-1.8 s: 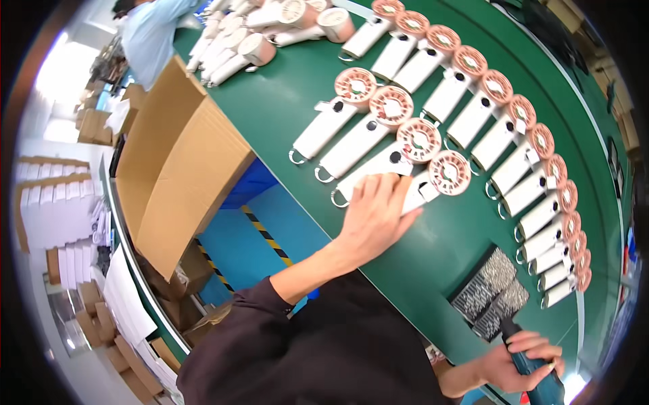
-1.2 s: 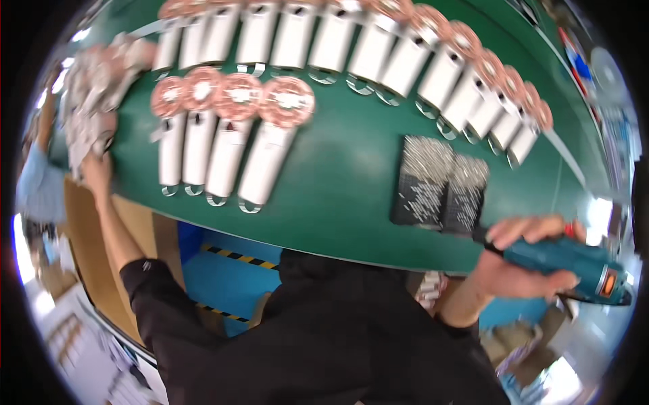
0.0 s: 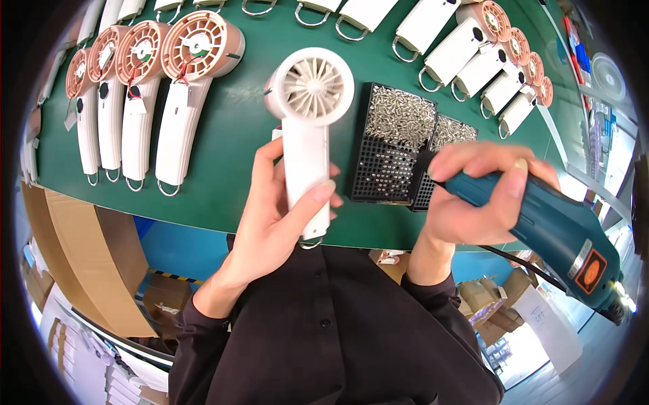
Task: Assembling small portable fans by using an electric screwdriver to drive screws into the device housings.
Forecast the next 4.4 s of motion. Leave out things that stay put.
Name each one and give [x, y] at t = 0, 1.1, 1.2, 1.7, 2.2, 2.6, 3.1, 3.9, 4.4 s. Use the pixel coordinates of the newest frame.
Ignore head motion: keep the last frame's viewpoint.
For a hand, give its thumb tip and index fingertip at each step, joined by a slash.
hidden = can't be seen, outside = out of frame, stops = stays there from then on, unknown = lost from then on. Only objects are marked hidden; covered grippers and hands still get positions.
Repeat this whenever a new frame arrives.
teal electric screwdriver: [532, 221] [438, 318] [428, 319] [433, 333] [500, 259] [486, 268] [472, 318] [402, 326] [504, 263]
white and pink handheld fan: [306, 142] [318, 118] [317, 120] [318, 121] [287, 163] [300, 172] [305, 183] [311, 184] [300, 183]
left hand: [323, 186]/[305, 143] [334, 158]/[315, 114] [334, 159]/[315, 116] [331, 162]/[313, 115] [270, 203]/[272, 161] [275, 210]/[293, 163] [274, 217]/[319, 184] [281, 222]/[317, 187] [270, 213]/[315, 180]
right hand: [518, 173]/[532, 156] [445, 340]/[479, 283] [427, 335]/[459, 287] [441, 374]/[491, 329] [501, 232]/[530, 194] [474, 234]/[509, 204] [523, 358]/[557, 285] [387, 321]/[429, 265] [515, 250]/[546, 209]

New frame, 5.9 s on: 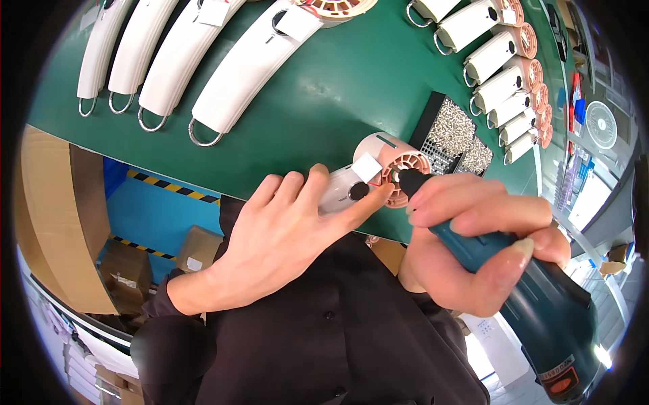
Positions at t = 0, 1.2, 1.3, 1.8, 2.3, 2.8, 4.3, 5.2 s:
teal electric screwdriver: [512, 278] [530, 248] [530, 247] [531, 272] [537, 265] [540, 254] [526, 296] [523, 266]
white and pink handheld fan: [360, 182] [350, 163] [351, 163] [357, 173] [362, 173] [366, 178] [328, 67] [328, 67]
left hand: [311, 212]/[367, 188] [307, 189]/[366, 164] [311, 187]/[367, 163] [314, 199]/[369, 173] [318, 201]/[379, 172] [332, 199]/[341, 157] unknown
right hand: [520, 273]/[551, 222] [538, 225]/[539, 218] [537, 220]/[537, 213] [554, 283]/[563, 257] [551, 268]/[570, 230] [533, 220]/[540, 205] [533, 269]/[543, 261] [532, 245]/[531, 243]

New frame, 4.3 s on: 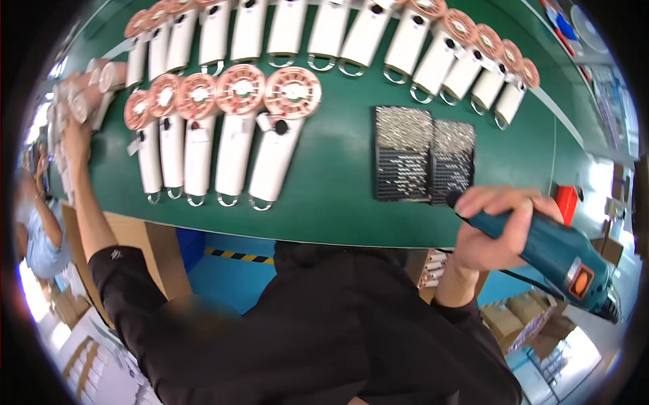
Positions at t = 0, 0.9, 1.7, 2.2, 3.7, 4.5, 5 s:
teal electric screwdriver: [537, 246] [550, 218] [541, 228] [486, 196] [389, 268] [493, 231] [471, 218]
white and pink handheld fan: [81, 113] [357, 179] [342, 165] [351, 146] [357, 143] [358, 151] [348, 192]
left hand: [84, 122]/[70, 109] [376, 203]/[368, 169] [366, 183]/[348, 152] [366, 172]/[342, 137] [364, 170]/[358, 145] [354, 189]/[337, 155] [324, 227]/[336, 186]
right hand: [525, 208]/[544, 193] [547, 187]/[550, 188] [555, 208]/[555, 201] [481, 179]/[490, 149] [390, 292]/[410, 254] [528, 239]/[530, 187] [472, 206]/[483, 176]

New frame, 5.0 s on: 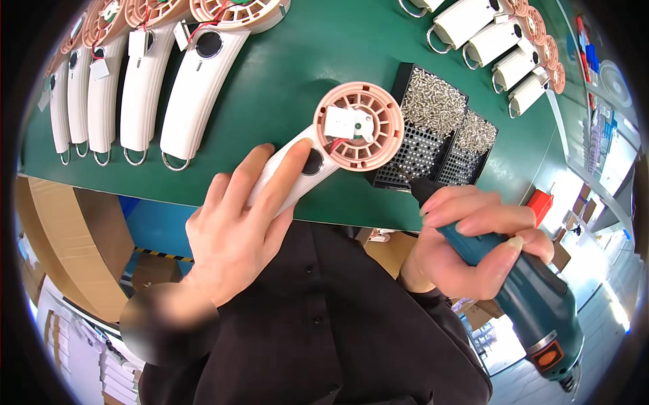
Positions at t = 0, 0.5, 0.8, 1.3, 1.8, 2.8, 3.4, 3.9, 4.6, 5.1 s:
teal electric screwdriver: [502, 275] [502, 279] [500, 281] [500, 279] [500, 282] [445, 338] [528, 279] [518, 267] [463, 347] [442, 358]
white and pink handheld fan: [314, 157] [320, 157] [327, 160] [325, 159] [321, 158] [337, 162] [318, 154] [312, 153] [340, 174] [339, 171]
left hand: [274, 200]/[300, 151] [280, 201]/[315, 155] [281, 202]/[336, 163] [284, 204]/[337, 166] [284, 203]/[330, 165] [282, 201]/[336, 163] [282, 191]/[332, 145] [280, 191]/[331, 149] [284, 207]/[334, 175] [282, 210]/[329, 174]
right hand: [509, 259]/[536, 226] [512, 262]/[531, 231] [518, 259]/[530, 232] [517, 267]/[525, 234] [511, 261]/[518, 231] [460, 340]/[489, 285] [550, 288]/[584, 247] [528, 238]/[545, 219] [496, 387]/[562, 329] [418, 326]/[468, 266]

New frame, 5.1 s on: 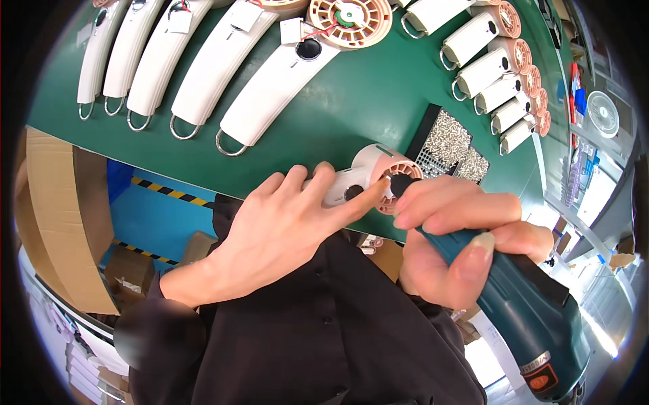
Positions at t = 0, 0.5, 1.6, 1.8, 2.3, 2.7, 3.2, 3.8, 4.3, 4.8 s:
teal electric screwdriver: [497, 281] [528, 268] [521, 288] [528, 277] [525, 258] [537, 286] [538, 265] [534, 295] [523, 263] [522, 256]
white and pink handheld fan: [355, 185] [358, 177] [363, 175] [362, 174] [364, 182] [316, 162] hidden [76, 46] stops
white and pink handheld fan: hidden hidden hidden hidden hidden hidden hidden hidden [227, 62] [378, 127]
left hand: [315, 210]/[365, 183] [320, 200]/[369, 172] [326, 198]/[377, 171] [320, 198]/[379, 170] [329, 205]/[341, 159] [285, 185]/[260, 125] [86, 47]/[75, 43] unknown
right hand: [483, 260]/[502, 227] [542, 248]/[546, 238] [550, 309]/[567, 273] [551, 299]/[574, 252] [522, 222]/[525, 210] [551, 332]/[565, 298] [557, 246]/[558, 233] [543, 265]/[551, 253] [524, 230]/[533, 225] [527, 228]/[534, 219]

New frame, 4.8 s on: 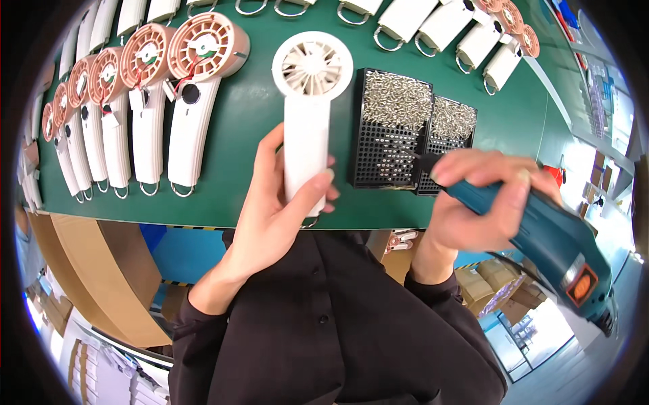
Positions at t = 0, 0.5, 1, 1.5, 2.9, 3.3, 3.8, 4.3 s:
teal electric screwdriver: [527, 228] [448, 301] [411, 310] [397, 321] [499, 284] [420, 299] [393, 311] [512, 232]
white and pink handheld fan: [307, 122] [323, 108] [326, 108] [328, 109] [306, 179] stops
left hand: [324, 178]/[301, 125] [333, 161]/[312, 108] [337, 164]/[313, 109] [337, 164]/[312, 109] [273, 213]/[318, 177] [280, 214]/[320, 176] [282, 214]/[317, 178] [276, 213]/[318, 175]
right hand: [525, 185]/[537, 169] [474, 335]/[503, 277] [426, 328]/[451, 283] [397, 357]/[434, 307] [544, 308]/[567, 247] [453, 321]/[470, 231] [389, 323]/[424, 271] [513, 196]/[534, 163]

